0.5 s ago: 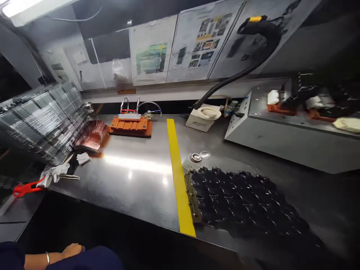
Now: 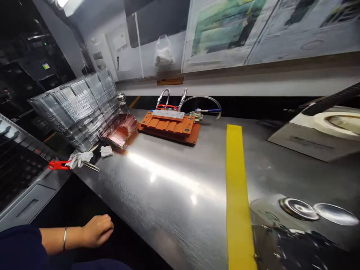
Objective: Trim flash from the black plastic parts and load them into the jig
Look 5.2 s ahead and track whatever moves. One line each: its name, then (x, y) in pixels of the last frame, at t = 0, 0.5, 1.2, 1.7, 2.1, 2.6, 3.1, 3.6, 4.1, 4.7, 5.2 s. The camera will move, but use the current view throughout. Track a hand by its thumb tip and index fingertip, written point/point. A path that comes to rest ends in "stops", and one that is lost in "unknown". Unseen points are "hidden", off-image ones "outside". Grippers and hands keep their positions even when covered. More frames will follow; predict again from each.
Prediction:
black plastic part: (255, 259) (255, 259) (255, 259) (255, 259) (255, 259) (255, 259) (255, 259) (255, 259) (255, 259) (255, 259) (245, 258)
metal trimming knife: (90, 166) (90, 166) (90, 166) (90, 166) (90, 166) (90, 166) (90, 166) (90, 166) (83, 164) (204, 266) outside
small folded wiping cloth: (106, 151) (106, 151) (106, 151) (106, 151) (106, 151) (106, 151) (106, 151) (106, 151) (106, 151) (106, 151) (121, 167)
left hand: (110, 221)/(108, 224) (78, 161)/(81, 158) (92, 204)/(95, 205) (100, 204)/(103, 203) (95, 221)/(98, 222) unknown

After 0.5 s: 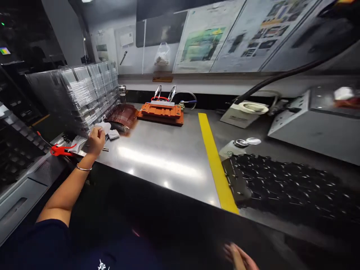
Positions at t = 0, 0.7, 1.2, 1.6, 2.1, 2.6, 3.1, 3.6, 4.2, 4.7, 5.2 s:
black plastic part: (236, 178) (236, 178) (236, 178) (236, 178) (236, 178) (236, 178) (236, 178) (236, 178) (236, 178) (230, 179) (155, 163)
metal trimming knife: (103, 149) (103, 149) (103, 149) (103, 149) (103, 149) (103, 149) (103, 149) (96, 145) (228, 169) (271, 197) (185, 168)
small folded wiping cloth: (114, 134) (114, 134) (114, 134) (114, 134) (114, 134) (114, 134) (114, 134) (114, 134) (114, 134) (134, 146) (155, 149)
left hand: (105, 135)/(106, 133) (125, 171)/(127, 171) (135, 167)/(137, 166) (131, 183)/(135, 182) unknown
right hand: (220, 230)/(218, 231) (131, 167)/(129, 165) (133, 171)/(132, 166) (132, 175)/(132, 168) (140, 200)/(135, 200) (143, 207)/(149, 221) (121, 189)/(121, 196) (97, 148)/(99, 148) (217, 173)/(220, 175) (241, 185)/(249, 186) (175, 172)/(171, 172)

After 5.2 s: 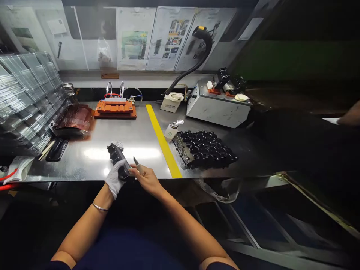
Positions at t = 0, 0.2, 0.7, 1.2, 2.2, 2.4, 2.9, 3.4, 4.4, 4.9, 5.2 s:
black plastic part: (119, 161) (114, 175) (111, 178) (113, 183) (115, 183) (117, 182) (117, 181) (117, 184) (118, 181) stops
metal trimming knife: (138, 165) (138, 153) (129, 153) (129, 153) (129, 153) (129, 153) (129, 153) (129, 153) (136, 156) (129, 159) (131, 162)
small folded wiping cloth: (119, 146) (119, 146) (119, 146) (119, 146) (126, 137) (154, 125) (142, 130) (121, 160) (142, 144) stops
white pump bottle with metal cap: (171, 131) (171, 131) (165, 130) (158, 129) (146, 132) stops
right hand: (134, 167)/(132, 166) (138, 155)/(141, 155) (158, 122)/(168, 120) (158, 126)/(161, 120) (128, 141)/(129, 132) (151, 122)/(156, 120) (134, 137)/(139, 132) (120, 165)/(118, 158) (139, 157)/(139, 155) (133, 160)/(130, 159) (126, 160)/(131, 163)

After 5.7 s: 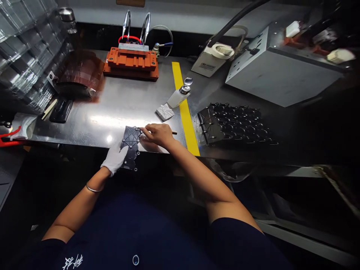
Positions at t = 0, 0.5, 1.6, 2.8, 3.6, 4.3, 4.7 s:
black plastic part: (130, 148) (130, 147) (130, 146) (133, 158) (101, 187) (109, 199) (106, 175)
metal trimming knife: (159, 133) (158, 140) (161, 141) (157, 165) (119, 228) (142, 206) (145, 217)
left hand: (129, 146)/(130, 138) (129, 146)/(130, 139) (128, 144)/(129, 138) (121, 166)/(124, 161) (100, 179)/(103, 171) (105, 193)/(106, 183) (105, 180)/(111, 173)
right hand: (142, 128)/(147, 131) (144, 134)/(145, 136) (142, 137)/(147, 141) (142, 156)/(143, 152) (117, 193)/(114, 192) (128, 180)/(127, 176) (122, 188)/(122, 176)

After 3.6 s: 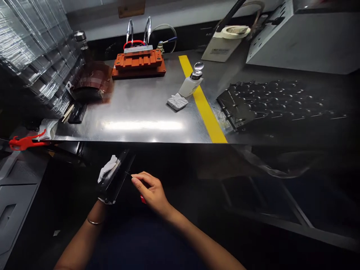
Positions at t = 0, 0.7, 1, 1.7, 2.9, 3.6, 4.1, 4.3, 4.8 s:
black plastic part: (117, 177) (125, 187) (121, 164) hidden (114, 165) (120, 193) (120, 197) (129, 186) (129, 190)
metal trimming knife: (135, 177) (151, 168) (155, 174) (138, 173) (147, 186) (159, 164) (155, 160) (154, 161) (161, 171)
left hand: (115, 168)/(118, 163) (121, 180)/(121, 172) (121, 168)/(126, 163) unknown
right hand: (133, 179)/(130, 180) (144, 169)/(143, 167) (138, 177)/(138, 167) (134, 172)/(133, 172) (138, 189)/(134, 188) (148, 169)/(144, 168) (143, 165)/(141, 165) (146, 158)/(142, 163) (144, 168)/(144, 175)

